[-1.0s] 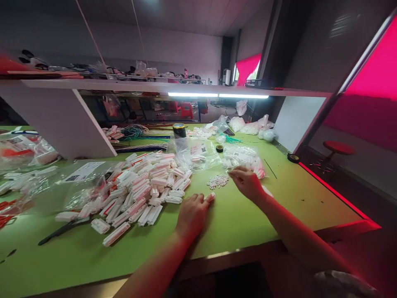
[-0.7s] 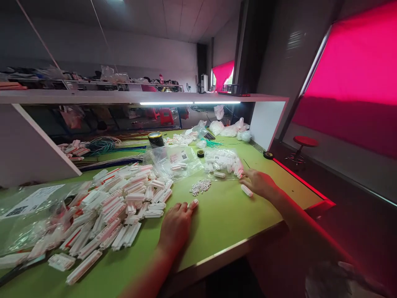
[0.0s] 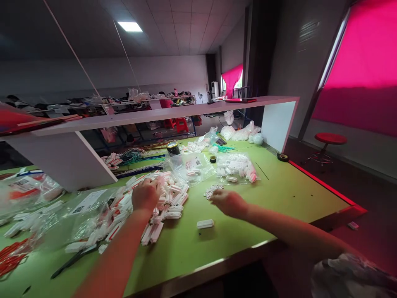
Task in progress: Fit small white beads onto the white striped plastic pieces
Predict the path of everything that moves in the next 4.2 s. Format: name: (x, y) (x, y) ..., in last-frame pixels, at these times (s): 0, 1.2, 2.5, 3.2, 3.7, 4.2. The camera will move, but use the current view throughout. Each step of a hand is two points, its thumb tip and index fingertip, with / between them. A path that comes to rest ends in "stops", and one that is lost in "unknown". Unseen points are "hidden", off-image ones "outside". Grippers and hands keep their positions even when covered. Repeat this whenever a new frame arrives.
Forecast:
white striped plastic piece: (205, 223) (205, 225) (197, 209) (205, 219) (205, 219) (204, 222)
left hand: (158, 184)/(158, 179) (204, 217)/(205, 212) (196, 208)/(198, 216) (207, 221)/(206, 219) (208, 221)/(206, 221) (208, 222)/(203, 225)
right hand: (213, 202)/(209, 202) (219, 202)/(215, 206) (209, 226)/(206, 229) (212, 205)/(211, 210) (212, 213)/(205, 211) (213, 221)/(205, 221)

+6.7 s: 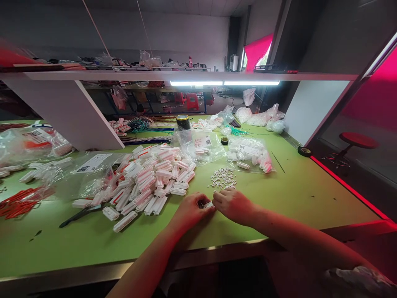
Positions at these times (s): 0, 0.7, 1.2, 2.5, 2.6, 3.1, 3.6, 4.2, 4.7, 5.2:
white striped plastic piece: (210, 205) (216, 201) (215, 200) (209, 202) (210, 202) (215, 201) stops
left hand: (213, 208)/(209, 208) (216, 205)/(220, 200) (217, 204)/(215, 193) (213, 204)/(212, 206) (214, 203)/(214, 205) (216, 202)/(215, 201) stops
right hand: (216, 204)/(217, 207) (233, 197)/(232, 201) (221, 192)/(219, 196) (216, 199)/(216, 203) (217, 199)/(217, 202) (220, 193)/(218, 197) (221, 190)/(219, 193) (218, 188)/(218, 192) (218, 195)/(217, 198) (218, 191)/(216, 193)

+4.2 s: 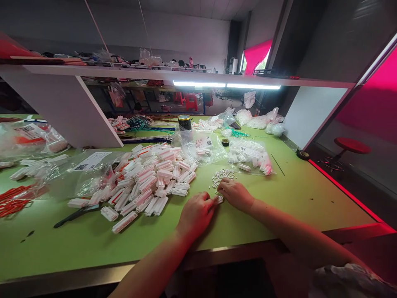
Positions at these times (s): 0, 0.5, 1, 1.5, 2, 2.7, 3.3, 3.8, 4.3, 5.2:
white striped plastic piece: (218, 199) (215, 201) (216, 200) (220, 200) (214, 200) (210, 201) (213, 200) (215, 198) (214, 199) (218, 199)
right hand: (219, 189)/(219, 194) (219, 196)/(218, 199) (220, 192)/(217, 194) (218, 187)/(216, 191) (216, 196)/(217, 199) (214, 198)/(215, 202) (215, 198)/(216, 200) (217, 194)/(215, 197) (216, 197)/(215, 199) (213, 184)/(210, 186)

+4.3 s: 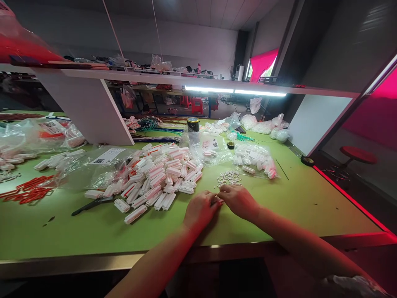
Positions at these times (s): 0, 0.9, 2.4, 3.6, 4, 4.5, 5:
right hand: (221, 197)/(219, 199) (217, 184)/(214, 186) (222, 193)/(219, 197) (231, 191)/(230, 195) (231, 188)/(229, 190) (227, 190)/(228, 192) (227, 190)/(227, 193)

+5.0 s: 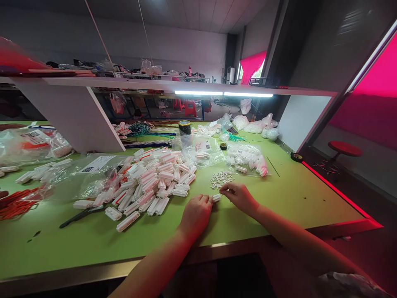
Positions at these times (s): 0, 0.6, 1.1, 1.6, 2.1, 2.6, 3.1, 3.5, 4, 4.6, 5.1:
left hand: (211, 203)/(212, 202) (212, 203)/(211, 204) (212, 203)/(214, 197) (210, 205)/(218, 198) (212, 201)/(214, 190) (214, 202)/(213, 202) stops
right hand: (220, 190)/(220, 193) (221, 196)/(220, 200) (228, 187)/(224, 187) (238, 192)/(234, 194) (227, 190)/(224, 194) (222, 195)/(221, 198) (221, 198)/(220, 199) (227, 190)/(223, 190) (237, 188)/(235, 190) stops

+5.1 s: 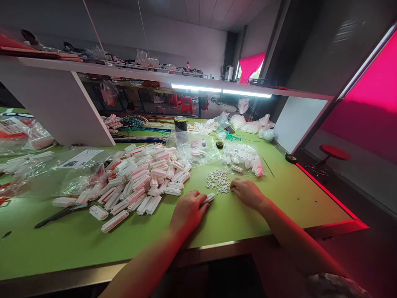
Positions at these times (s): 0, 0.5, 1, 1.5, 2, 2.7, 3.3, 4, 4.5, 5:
left hand: (207, 202)/(207, 202) (210, 203)/(210, 202) (211, 203)/(209, 201) (210, 203)/(208, 203) (210, 202)/(211, 194) (209, 202)/(215, 198) (210, 201)/(214, 196) (209, 201)/(208, 200) (209, 201)/(208, 200) (209, 201)/(209, 195)
right hand: (234, 187)/(232, 190) (217, 193)/(215, 197) (216, 197)/(217, 201) (215, 197)/(217, 199) (224, 185)/(221, 188) (230, 188)/(229, 192) (231, 188)/(232, 192) (215, 191)/(216, 194) (215, 194)/(214, 198) (222, 187)/(219, 189)

